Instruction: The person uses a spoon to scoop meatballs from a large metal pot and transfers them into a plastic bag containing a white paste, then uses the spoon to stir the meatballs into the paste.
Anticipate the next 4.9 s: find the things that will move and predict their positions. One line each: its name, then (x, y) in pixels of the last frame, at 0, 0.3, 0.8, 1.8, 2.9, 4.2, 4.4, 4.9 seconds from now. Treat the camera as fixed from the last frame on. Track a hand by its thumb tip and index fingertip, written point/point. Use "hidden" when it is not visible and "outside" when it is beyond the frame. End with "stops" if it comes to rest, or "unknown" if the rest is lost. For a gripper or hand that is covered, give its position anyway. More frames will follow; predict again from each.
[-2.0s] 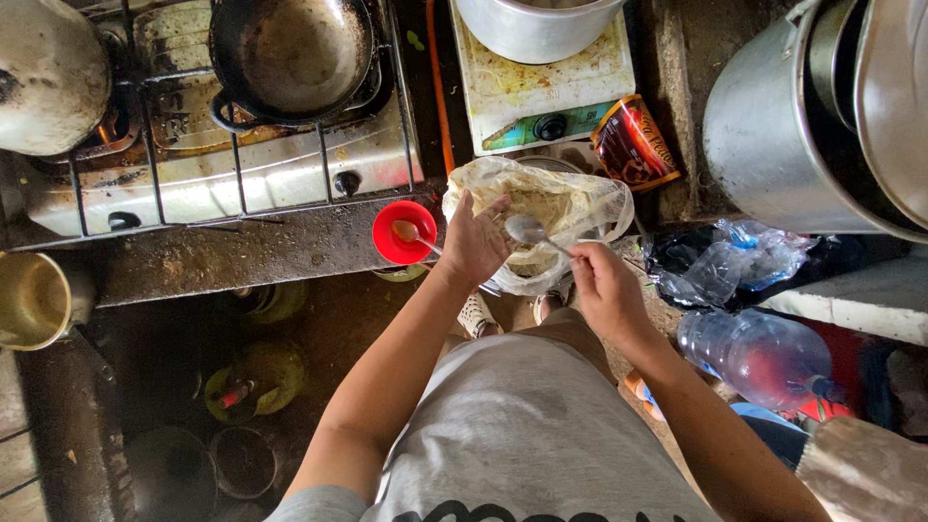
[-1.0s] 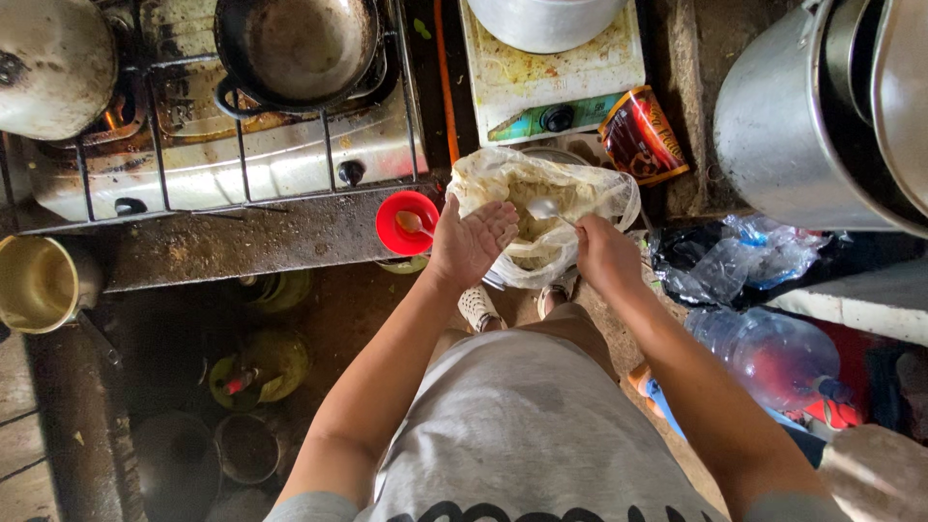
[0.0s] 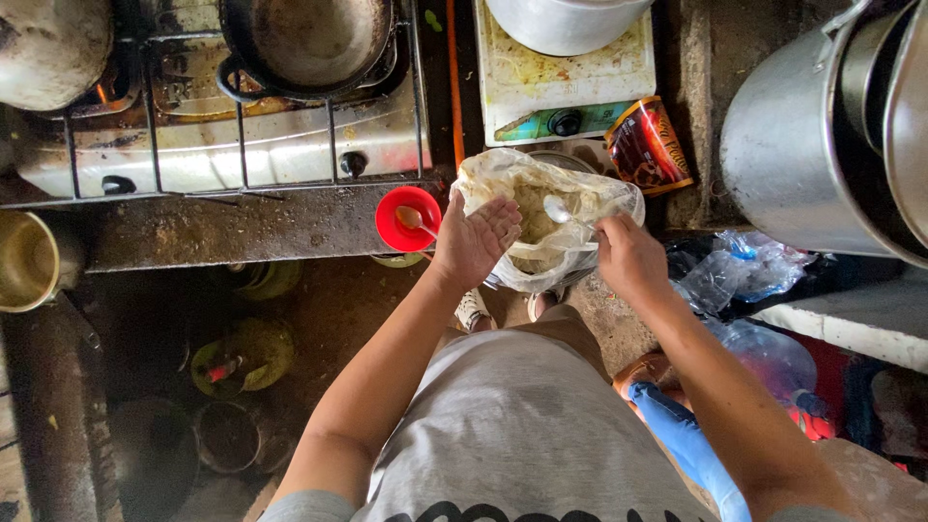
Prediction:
metal spoon: (568, 216) (549, 235) (566, 221) (540, 226) (540, 221) (536, 216) (533, 217) (555, 216)
left hand: (454, 191)/(505, 198) (463, 182)/(512, 186) (461, 178)/(512, 181) (497, 188)/(541, 168) (455, 171)/(506, 152) (486, 193)/(518, 164) (495, 193)/(524, 164) (438, 170)/(498, 158)
right hand: (598, 234)/(600, 232) (575, 252)/(577, 251) (598, 237)/(596, 237) (576, 243)/(575, 241) (569, 228)/(565, 232) (571, 226)/(567, 226) (560, 228)/(556, 228) (589, 219)/(586, 229)

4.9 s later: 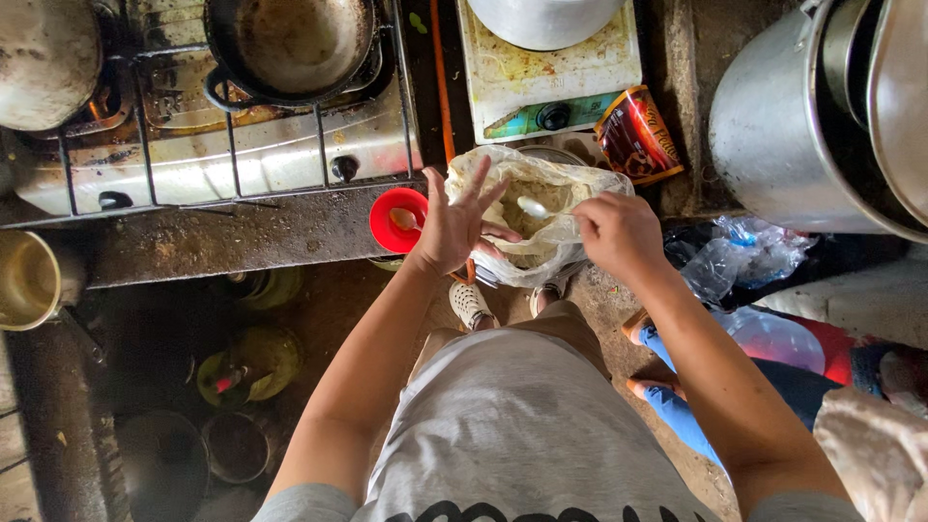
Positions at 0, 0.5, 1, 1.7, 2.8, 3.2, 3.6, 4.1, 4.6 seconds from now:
metal spoon: (545, 212) (538, 209) (529, 218) (533, 216) (558, 222) (518, 235) (548, 208) (546, 210) (521, 227)
left hand: (425, 170)/(486, 156) (455, 182)/(501, 168) (492, 210)/(512, 179) (481, 197)/(498, 173) (394, 183)/(473, 175) (392, 181)/(477, 166) (397, 178)/(477, 165) (405, 179)/(485, 168) (439, 187)/(476, 180)
right hand: (579, 214)/(577, 223) (570, 207)/(569, 212) (554, 224)/(549, 225) (569, 225)/(567, 226) (580, 220)/(579, 221) (540, 245)/(540, 240) (570, 223)/(570, 220) (574, 218)/(572, 222) (550, 233)/(551, 234)

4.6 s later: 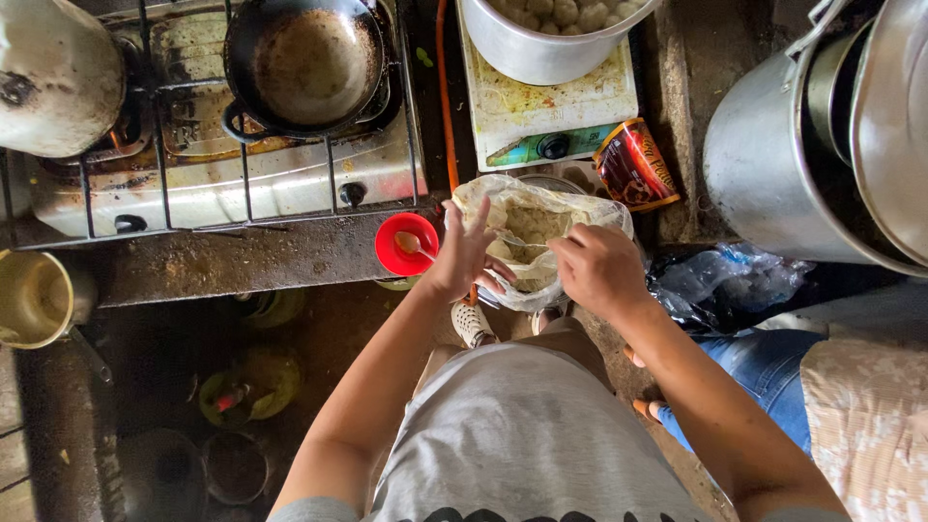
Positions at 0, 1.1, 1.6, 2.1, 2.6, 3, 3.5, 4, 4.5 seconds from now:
metal spoon: (525, 242) (512, 247) (527, 222) (552, 210) (522, 244) (536, 252) (553, 229) (554, 247) (519, 254)
left hand: (446, 203)/(482, 197) (447, 205)/(498, 213) (474, 215)/(502, 216) (462, 213)/(504, 212) (410, 194)/(485, 190) (409, 195)/(484, 192) (444, 205)/(498, 205) (403, 195)/(475, 182) (390, 183)/(460, 158)
right hand: (553, 249)/(555, 250) (552, 249)/(548, 252) (564, 236)/(559, 239) (580, 218)/(580, 215) (556, 254)/(553, 252) (566, 254)/(568, 260) (582, 232)/(580, 241) (578, 257)/(571, 259) (552, 271)/(554, 272)

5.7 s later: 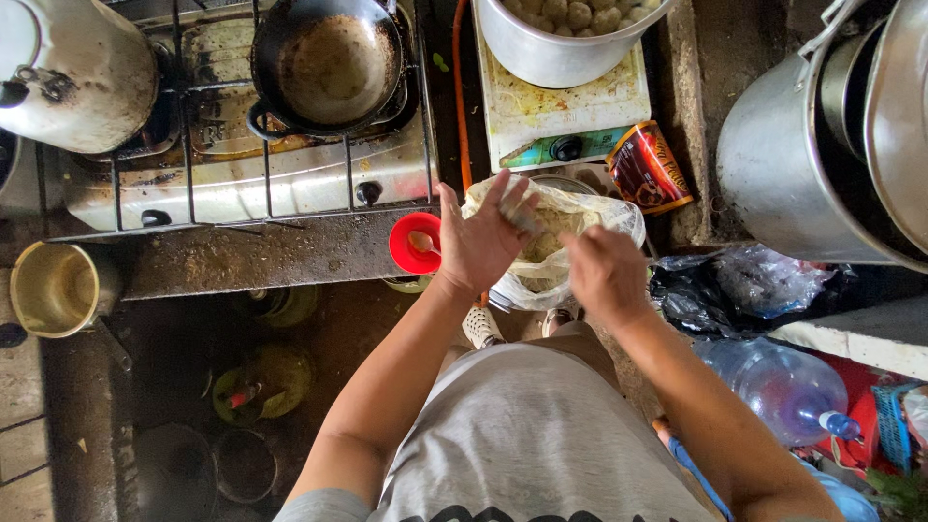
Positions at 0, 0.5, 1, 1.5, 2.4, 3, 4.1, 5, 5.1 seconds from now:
metal spoon: (534, 226) (508, 245) (543, 229) (533, 234) (545, 247) (577, 235) (595, 213) (553, 232) (553, 229)
left hand: (436, 185)/(508, 172) (451, 188)/(521, 180) (445, 187)/(501, 174) (488, 218)/(478, 160) (551, 211)/(465, 135) (556, 324)/(581, 276) (542, 341)/(554, 294) (526, 332)/(530, 283) (526, 336)/(520, 294)
right hand: (569, 241)/(565, 240) (545, 255)/(545, 257) (575, 249)/(577, 243) (567, 253)/(564, 246) (593, 273)/(590, 270) (622, 244)/(620, 244) (635, 214)/(629, 215) (584, 212)/(580, 227) (591, 207)/(587, 222)

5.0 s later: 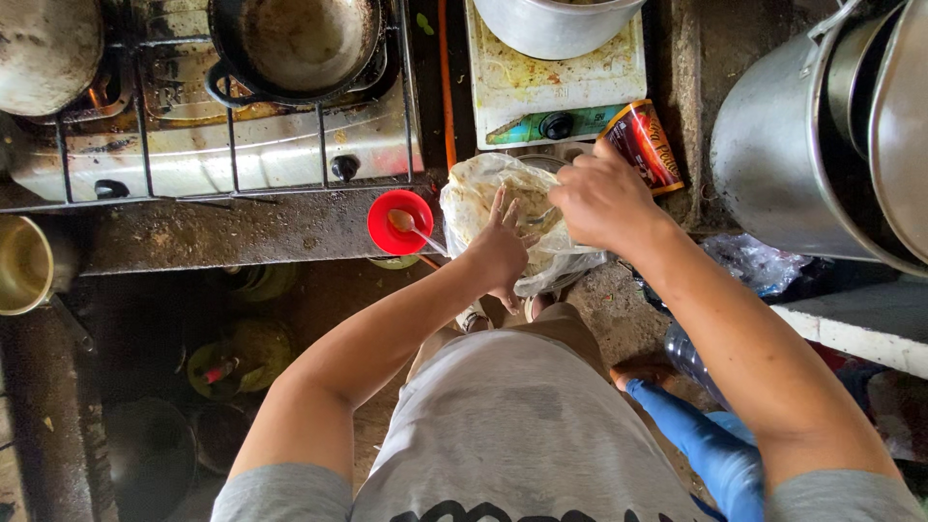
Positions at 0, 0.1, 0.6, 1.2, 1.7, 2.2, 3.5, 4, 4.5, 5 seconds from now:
metal spoon: (545, 213) (545, 209) (550, 185) (537, 210) (547, 206) (528, 219) (554, 205) (550, 211) (543, 210) (518, 219)
left hand: (515, 315)/(521, 264) (516, 318)/(510, 275) (511, 319)/(495, 276) (519, 327)/(504, 285) (522, 323)/(506, 281) (542, 330)/(532, 297) (539, 333)/(531, 302) (400, 158)/(474, 126) (463, 196)/(525, 153) (404, 156)/(466, 117)
right hand: (578, 192)/(574, 208) (586, 187)/(580, 203) (584, 184)/(583, 194) (569, 218)/(568, 223) (585, 210)/(586, 218) (567, 226)/(566, 233) (593, 213)/(590, 216) (586, 224)/(582, 223) (579, 227)/(576, 223) (556, 235)/(555, 237)

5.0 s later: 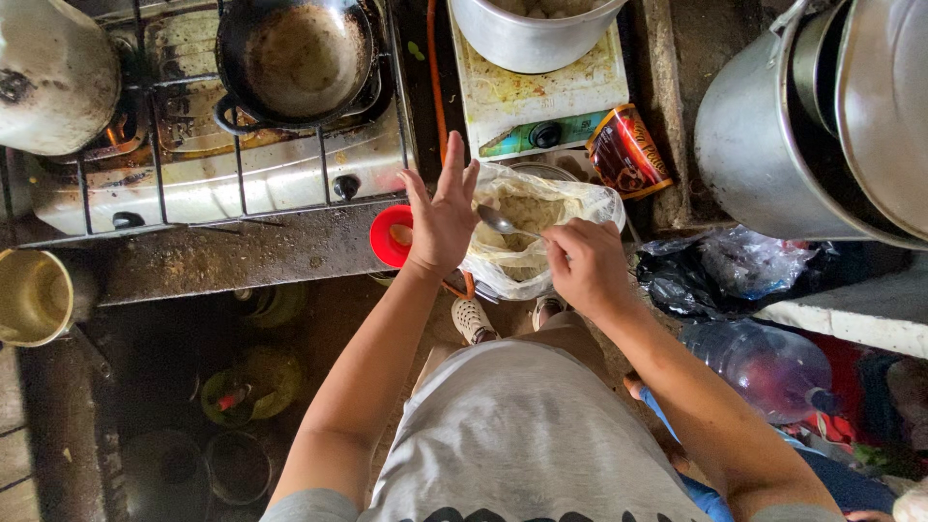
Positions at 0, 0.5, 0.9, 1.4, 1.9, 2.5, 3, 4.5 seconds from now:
metal spoon: (510, 228) (525, 243) (502, 244) (548, 208) (556, 195) (551, 195) (567, 211) (566, 208)
left hand: (396, 173)/(454, 133) (382, 159)/(441, 120) (388, 160)/(448, 120) (383, 163)/(453, 122) (389, 177)/(468, 144) (353, 199)/(435, 165) (331, 281)/(393, 237) (564, 227)/(543, 199)
right hand: (549, 240)/(547, 242) (563, 250)/(562, 252) (548, 258)/(542, 254) (585, 228)/(580, 228) (597, 219)/(593, 216) (586, 214)/(588, 216) (594, 218)/(583, 202) (589, 209)/(589, 217)

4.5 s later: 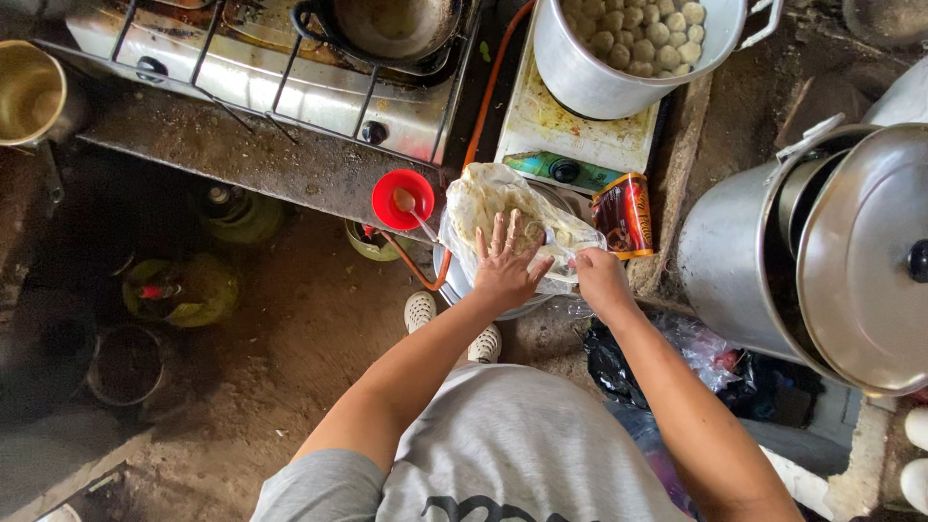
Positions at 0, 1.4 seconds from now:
metal spoon: (558, 246) (654, 60)
left hand: (550, 261)/(542, 230) (528, 255)/(533, 241)
right hand: (578, 256)/(574, 264) (680, 66)/(686, 55)

